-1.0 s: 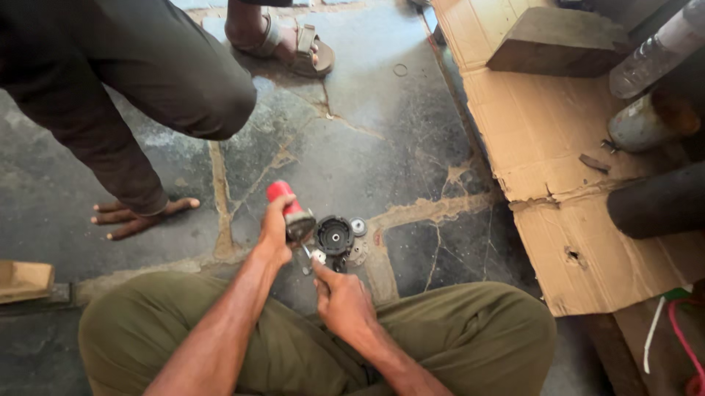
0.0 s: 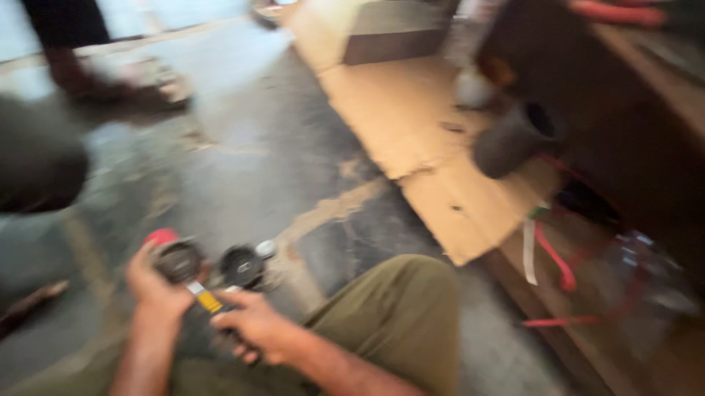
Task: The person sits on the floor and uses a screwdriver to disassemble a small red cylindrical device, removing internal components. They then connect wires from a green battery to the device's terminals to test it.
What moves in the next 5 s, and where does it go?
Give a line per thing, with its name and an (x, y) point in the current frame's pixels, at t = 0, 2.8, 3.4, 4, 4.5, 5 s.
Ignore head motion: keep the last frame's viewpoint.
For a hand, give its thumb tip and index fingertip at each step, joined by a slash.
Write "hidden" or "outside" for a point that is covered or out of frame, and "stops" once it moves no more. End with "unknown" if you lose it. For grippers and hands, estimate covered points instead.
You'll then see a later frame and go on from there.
red cylindrical device with metal end: (173, 255) (155, 255) (186, 241) (187, 242) (183, 241) (183, 247)
black-handled screwdriver with yellow shaft: (215, 309) hidden (235, 301) (236, 300) (227, 298) (236, 298)
left hand: (150, 246)/(171, 240) (191, 228)/(199, 229) (178, 238)/(190, 237) (169, 237)/(193, 232) (164, 239)/(189, 233) (161, 240)/(186, 234)
right hand: (214, 321)/(207, 296) (242, 299)/(240, 302) (229, 299)/(224, 279) (233, 304)/(225, 284) (225, 304)/(217, 282) (234, 306)/(226, 277)

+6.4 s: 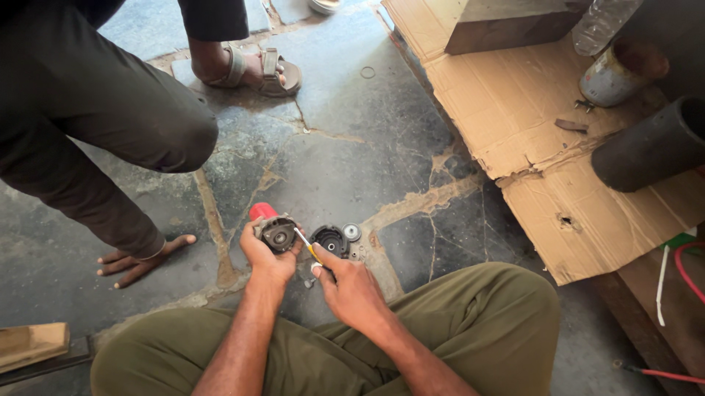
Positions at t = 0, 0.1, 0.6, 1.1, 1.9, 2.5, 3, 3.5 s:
black-handled screwdriver with yellow shaft: (318, 260) (318, 259) (320, 259) (331, 262) (327, 257) (336, 259) (331, 261) (327, 260)
left hand: (257, 220)/(278, 214) (258, 220)/(280, 214) (259, 217)/(279, 213) (266, 214)/(283, 213) (273, 215)/(284, 218) (278, 214)/(290, 212) (283, 212)/(291, 216) (290, 218)/(293, 223)
right hand: (316, 268)/(314, 245) (315, 268)/(313, 244) (316, 265)/(315, 243) (334, 253)/(320, 244) (330, 275)/(323, 248) (336, 255)/(324, 244) (332, 258)/(320, 246) (326, 272)/(320, 252)

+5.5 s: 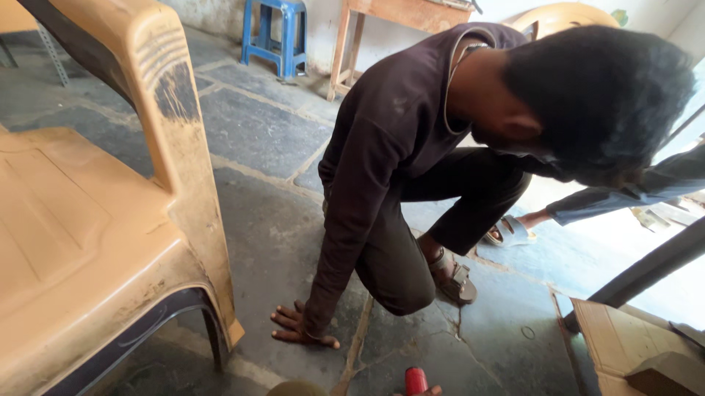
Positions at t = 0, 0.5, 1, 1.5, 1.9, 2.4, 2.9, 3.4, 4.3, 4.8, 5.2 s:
red cylindrical device with metal end: (416, 384) (418, 357) (416, 373) (415, 353) (414, 350) (414, 355) (410, 353) (402, 354) (388, 359) (373, 348) (378, 350)
left hand: (434, 375)/(428, 383) (423, 362)/(424, 370) (420, 352)/(417, 360) (421, 351)/(424, 355) (422, 342)/(421, 347) (423, 350)/(421, 353) (421, 353)/(417, 357) (416, 358)/(408, 359) (400, 351)/(397, 355) (387, 339)/(388, 351) (389, 340)/(391, 347)
right hand: (429, 369)/(431, 344) outside outside outside outside outside outside outside outside outside outside

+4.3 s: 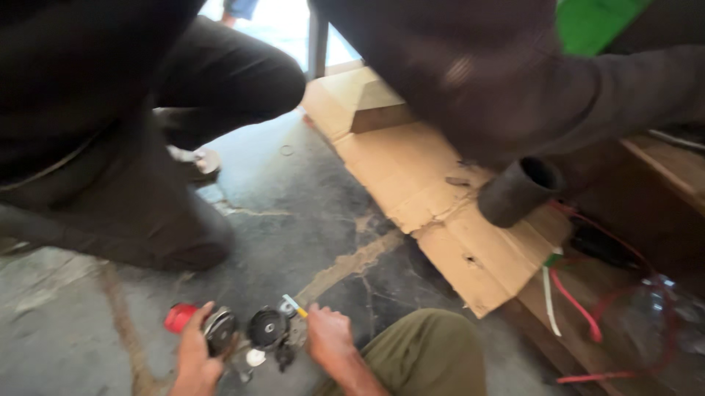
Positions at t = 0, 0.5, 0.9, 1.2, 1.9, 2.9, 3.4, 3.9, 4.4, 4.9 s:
red cylindrical device with metal end: (203, 324) (186, 324) (189, 324) (205, 320) (212, 317) (214, 321) (216, 316) stops
black-handled screwdriver with yellow shaft: (305, 315) (300, 315) (304, 300) (307, 311) (295, 359) stops
left hand: (208, 307)/(210, 311) (195, 302)/(206, 309) (194, 305)/(202, 307) (212, 299)/(216, 306) (216, 299)/(221, 306) (218, 298)/(226, 304) (210, 295)/(222, 299) stops
right hand: (315, 333)/(314, 322) (304, 338)/(306, 322) (286, 329)/(298, 305) (317, 335)/(317, 314) (283, 291)/(289, 268) (294, 286)/(291, 275) (283, 290)/(277, 283) stops

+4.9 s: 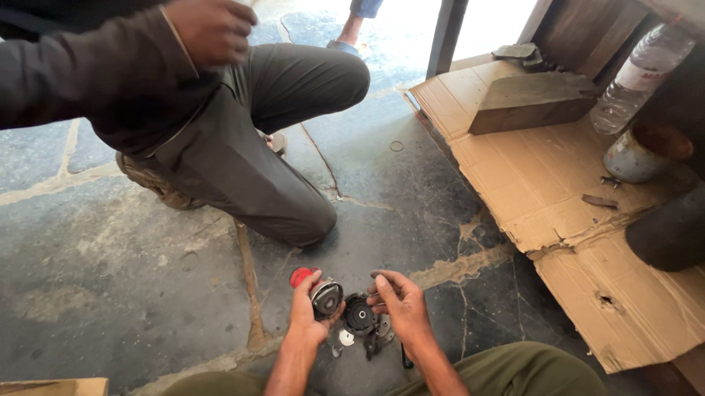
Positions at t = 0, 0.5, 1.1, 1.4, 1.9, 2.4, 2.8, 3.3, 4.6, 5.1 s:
red cylindrical device with metal end: (318, 291) (320, 293) (316, 288) (307, 283) (293, 278) (302, 279) (293, 283) (303, 282) (303, 291) (297, 291)
green-handled screwdriver with yellow shaft: (224, 13) (224, 13) (373, 258) (333, 327) (317, 332) (333, 330) (324, 336) (350, 331) (365, 327) (354, 329)
left hand: (317, 272)/(322, 280) (320, 272)/(332, 275) (314, 270)/(320, 276) (307, 269)/(311, 273) (286, 265)/(296, 265) (299, 265)/(305, 267) (285, 270)/(292, 269) (304, 268)/(308, 270) (304, 275)/(308, 281) (300, 276)/(305, 280)
right hand: (380, 279)/(373, 276) (310, 243)/(320, 211) (407, 226)/(385, 241) (338, 348)/(338, 317) (322, 360)/(318, 334) (347, 341)/(332, 332) (328, 358)/(324, 336) (354, 339)/(337, 339) (355, 328)/(363, 309) (360, 348)/(356, 322)

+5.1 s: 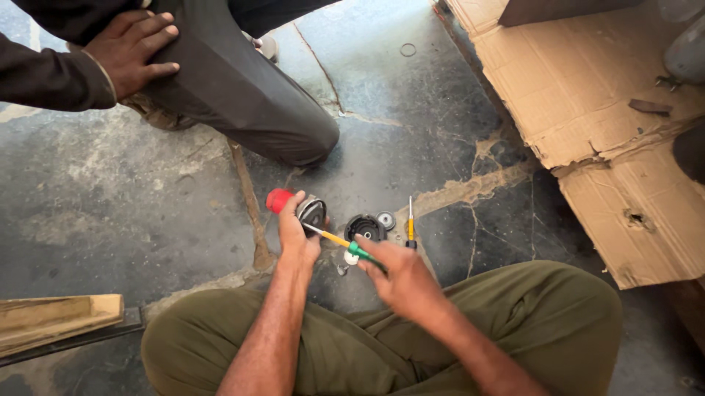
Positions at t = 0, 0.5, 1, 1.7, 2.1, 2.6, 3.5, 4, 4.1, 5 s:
red cylindrical device with metal end: (298, 209) (297, 211) (297, 212) (300, 210) (299, 210) (301, 211) (301, 210) (333, 216) (336, 218) (315, 209)
green-handled screwdriver with yellow shaft: (350, 245) (347, 232) (348, 237) (350, 234) (346, 230) (351, 234) (360, 249) (349, 249) (350, 249) (393, 229)
left hand: (300, 194)/(306, 198) (293, 193)/(303, 197) (291, 194)/(299, 197) (295, 193)/(303, 197) (294, 193)/(302, 196) (296, 192)/(303, 197) (294, 192)/(301, 198) (327, 196)/(338, 206) (331, 200)/(346, 210) (309, 190)/(316, 197)
right hand: (363, 264)/(358, 238) (367, 238)/(370, 217) (367, 242)/(366, 228) (369, 238)/(370, 222) (366, 248)/(366, 224) (371, 240)/(372, 224) (373, 263)/(369, 239) (352, 245)/(348, 225) (350, 243)/(350, 226) (395, 240)/(401, 236)

